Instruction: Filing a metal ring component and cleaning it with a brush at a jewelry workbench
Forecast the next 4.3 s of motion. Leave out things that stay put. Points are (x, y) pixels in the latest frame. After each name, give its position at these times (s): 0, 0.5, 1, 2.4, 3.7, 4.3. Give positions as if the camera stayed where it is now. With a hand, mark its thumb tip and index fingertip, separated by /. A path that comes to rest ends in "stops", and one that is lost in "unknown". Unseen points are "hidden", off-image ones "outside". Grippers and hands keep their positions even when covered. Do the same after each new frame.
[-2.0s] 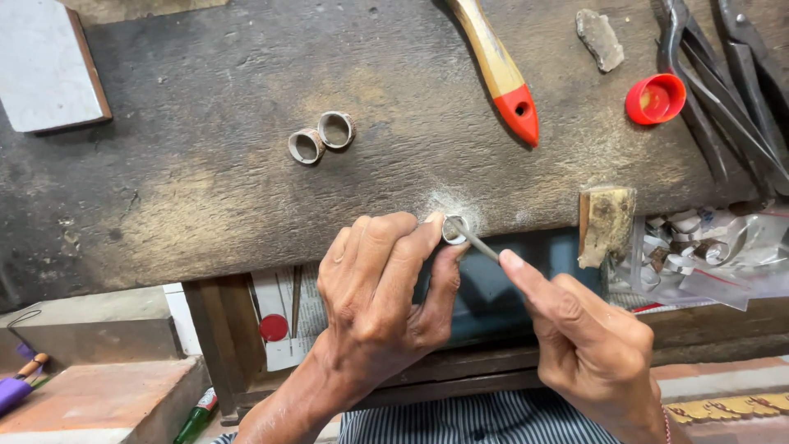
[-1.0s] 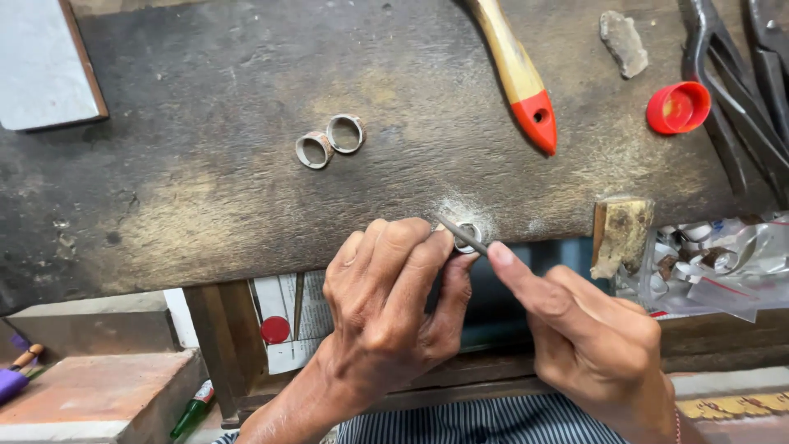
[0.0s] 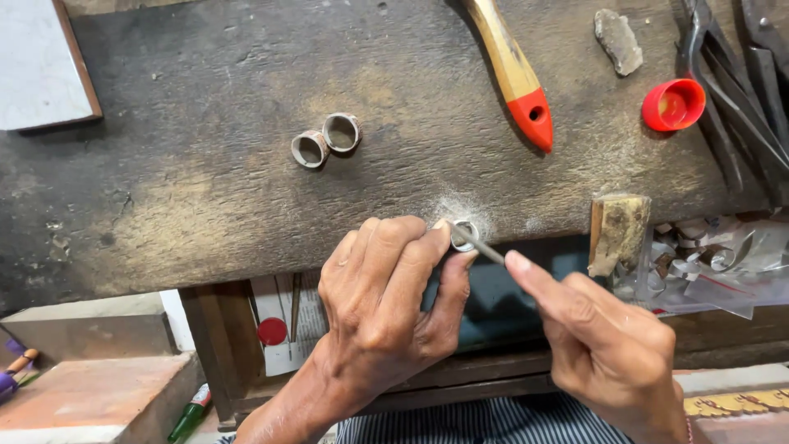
metal file with red handle: (481, 247) (495, 232) (454, 221) (482, 249) (465, 215) (466, 226)
right hand: (546, 293)/(521, 259) (556, 290)/(530, 250) (530, 274)/(499, 240) (546, 293)/(519, 261) (536, 273)/(504, 237) (534, 279)/(502, 243)

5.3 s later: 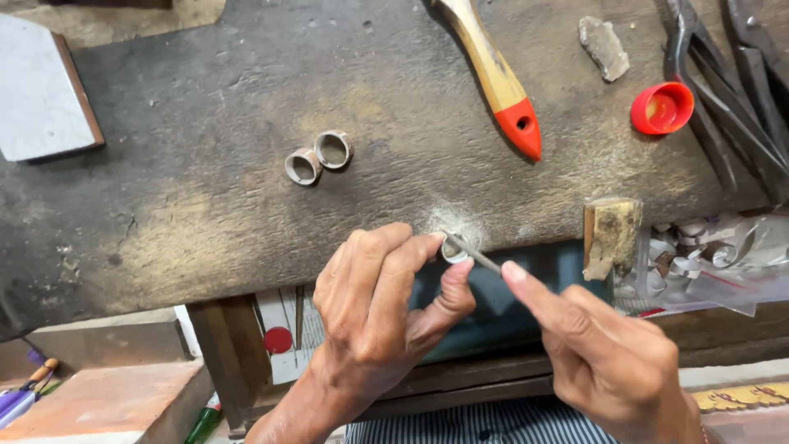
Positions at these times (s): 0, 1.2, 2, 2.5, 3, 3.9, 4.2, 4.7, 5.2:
metal file with red handle: (478, 257) (465, 237) (471, 225) (458, 221) (456, 220) (442, 226) (473, 256) (478, 261) (445, 222)
right hand: (545, 305)/(518, 270) (527, 295)/(498, 261) (532, 287)/(502, 250) (527, 283)/(496, 249) (518, 281)/(492, 246) (514, 282)/(484, 250) (537, 303)/(509, 270) (541, 310)/(515, 276) (510, 277)/(483, 241)

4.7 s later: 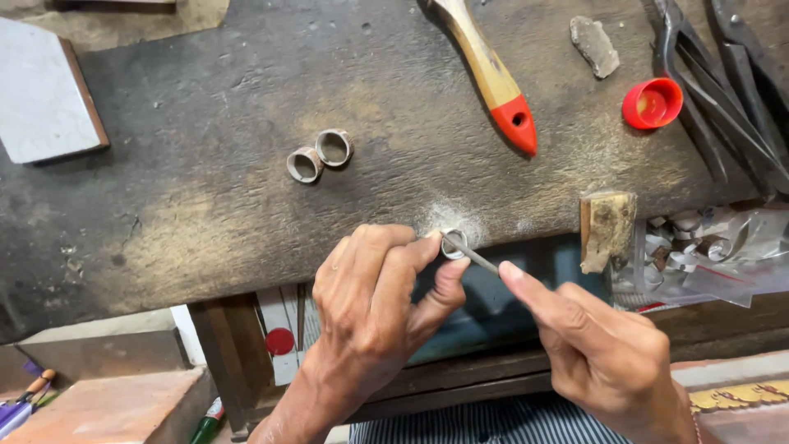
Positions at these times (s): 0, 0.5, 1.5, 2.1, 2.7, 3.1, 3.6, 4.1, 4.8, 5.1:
metal file with red handle: (476, 257) (443, 218) (469, 236) (435, 211) (451, 206) (443, 217) (448, 209) (482, 248) (468, 239) (469, 223)
left hand: (456, 258)/(434, 249) (458, 265)/(435, 244) (456, 258)/(435, 248) (457, 262)/(437, 260) (459, 257)/(436, 255) (461, 257)/(435, 261) (475, 259)/(436, 236) (471, 258)/(439, 230) (465, 260)/(439, 239) (464, 262)/(438, 247)
right hand: (537, 304)/(512, 270) (507, 272)/(480, 236) (533, 288)/(498, 256) (505, 271)/(472, 234) (525, 267)/(490, 232) (516, 267)/(482, 233) (518, 265)/(486, 230) (540, 298)/(516, 264) (532, 290)/(500, 258) (529, 282)/(502, 248)

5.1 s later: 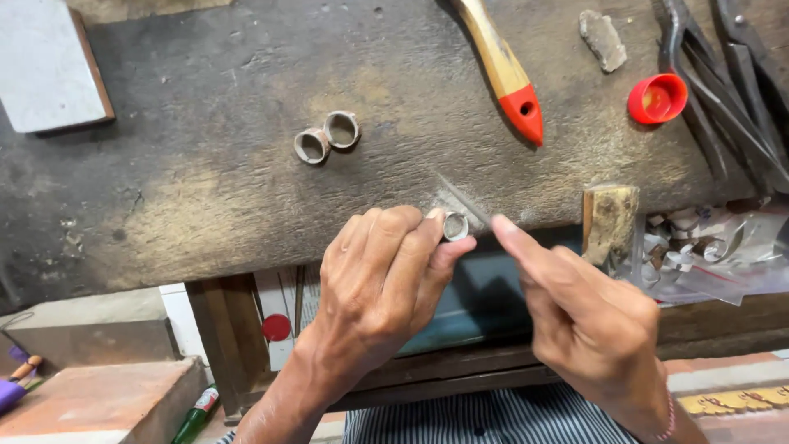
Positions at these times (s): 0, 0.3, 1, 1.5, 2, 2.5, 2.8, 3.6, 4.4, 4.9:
metal file with red handle: (471, 206) (463, 207) (448, 197) (464, 228) (458, 216) (463, 213) (432, 196) (457, 222) (461, 225) (467, 231)
left hand: (466, 242)/(440, 227) (462, 240)/(439, 226) (452, 250)/(437, 228) (457, 246)/(435, 224) (456, 241)/(438, 235) (461, 246)/(439, 233) (454, 246)/(440, 241) (454, 240)/(437, 235) stops
right hand: (528, 266)/(503, 231) (517, 268)/(490, 233) (511, 256)/(479, 225) (533, 271)/(496, 243) (519, 267)/(490, 235) (527, 268)/(493, 235) (507, 249)/(472, 218) (523, 269)/(486, 238) (534, 267)/(491, 241) (538, 274)/(499, 245)

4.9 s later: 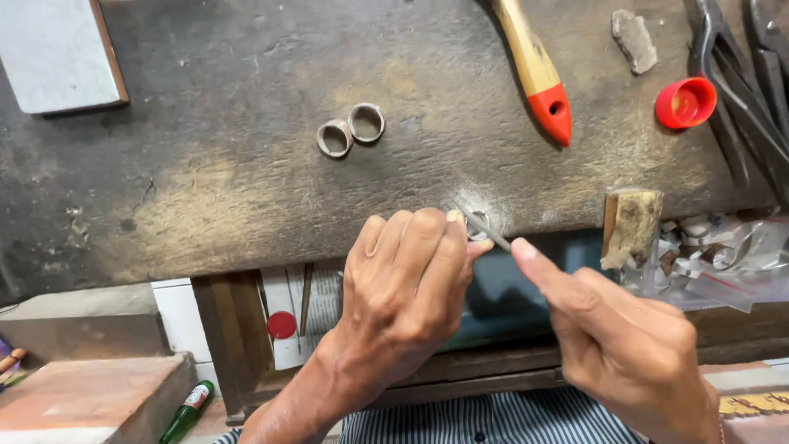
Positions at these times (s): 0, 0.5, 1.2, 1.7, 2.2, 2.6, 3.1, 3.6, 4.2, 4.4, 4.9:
silver metal ring: (476, 226) (480, 226) (479, 227) (483, 224) (481, 225) (483, 222) (483, 224) (485, 223) (486, 223) (484, 226) (527, 261)
metal file with red handle: (487, 231) (482, 231) (467, 191) (483, 209) (494, 225) (498, 215) (505, 205) (469, 194) (504, 223) (478, 186) (562, 241)
left hand: (481, 238)/(461, 232) (483, 245)/(463, 237) (483, 244)/(460, 244) (485, 243)/(464, 235) (487, 236)/(462, 234) (487, 238)/(464, 234) (490, 238)/(464, 227) (494, 235)/(467, 229) (495, 237)/(467, 230) (495, 239)/(466, 230) (523, 290)/(528, 244)
right hand: (556, 277)/(520, 246) (552, 275)/(514, 243) (536, 254)/(503, 222) (556, 264)/(516, 231) (561, 273)/(525, 241) (568, 270)/(527, 237) (561, 269)/(542, 227) (540, 254)/(512, 219) (562, 272)/(531, 237) (541, 256)/(520, 213) (546, 272)/(548, 258)

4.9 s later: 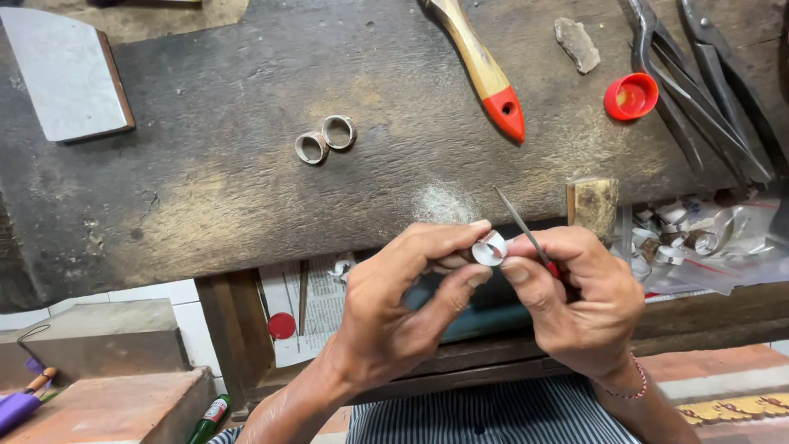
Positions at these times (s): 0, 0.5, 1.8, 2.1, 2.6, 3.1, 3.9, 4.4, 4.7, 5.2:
silver metal ring: (489, 249) (495, 250) (482, 253) (481, 255) (483, 261) (472, 252) (456, 221) stops
metal file with red handle: (526, 231) (525, 234) (514, 238) (509, 238) (506, 237) (504, 224) (483, 215) (475, 226) (472, 227) (459, 211)
left hand: (480, 273)/(479, 231) (487, 283)/(487, 219) (477, 285)/(479, 232) (477, 283)/(479, 235) (485, 290)/(475, 239) (480, 272)/(465, 240) (477, 245)/(443, 211) (470, 229)/(441, 209) (469, 220)/(441, 211) (469, 226)/(444, 217)
right hand: (514, 261)/(516, 248) (520, 260)/(518, 251) (506, 263)/(510, 251) (504, 264)/(511, 252) (512, 262)/(514, 255) (514, 257)/(513, 234) (528, 271)/(514, 228) (528, 275)/(504, 241) (528, 265)/(498, 236) (520, 256)/(490, 228)

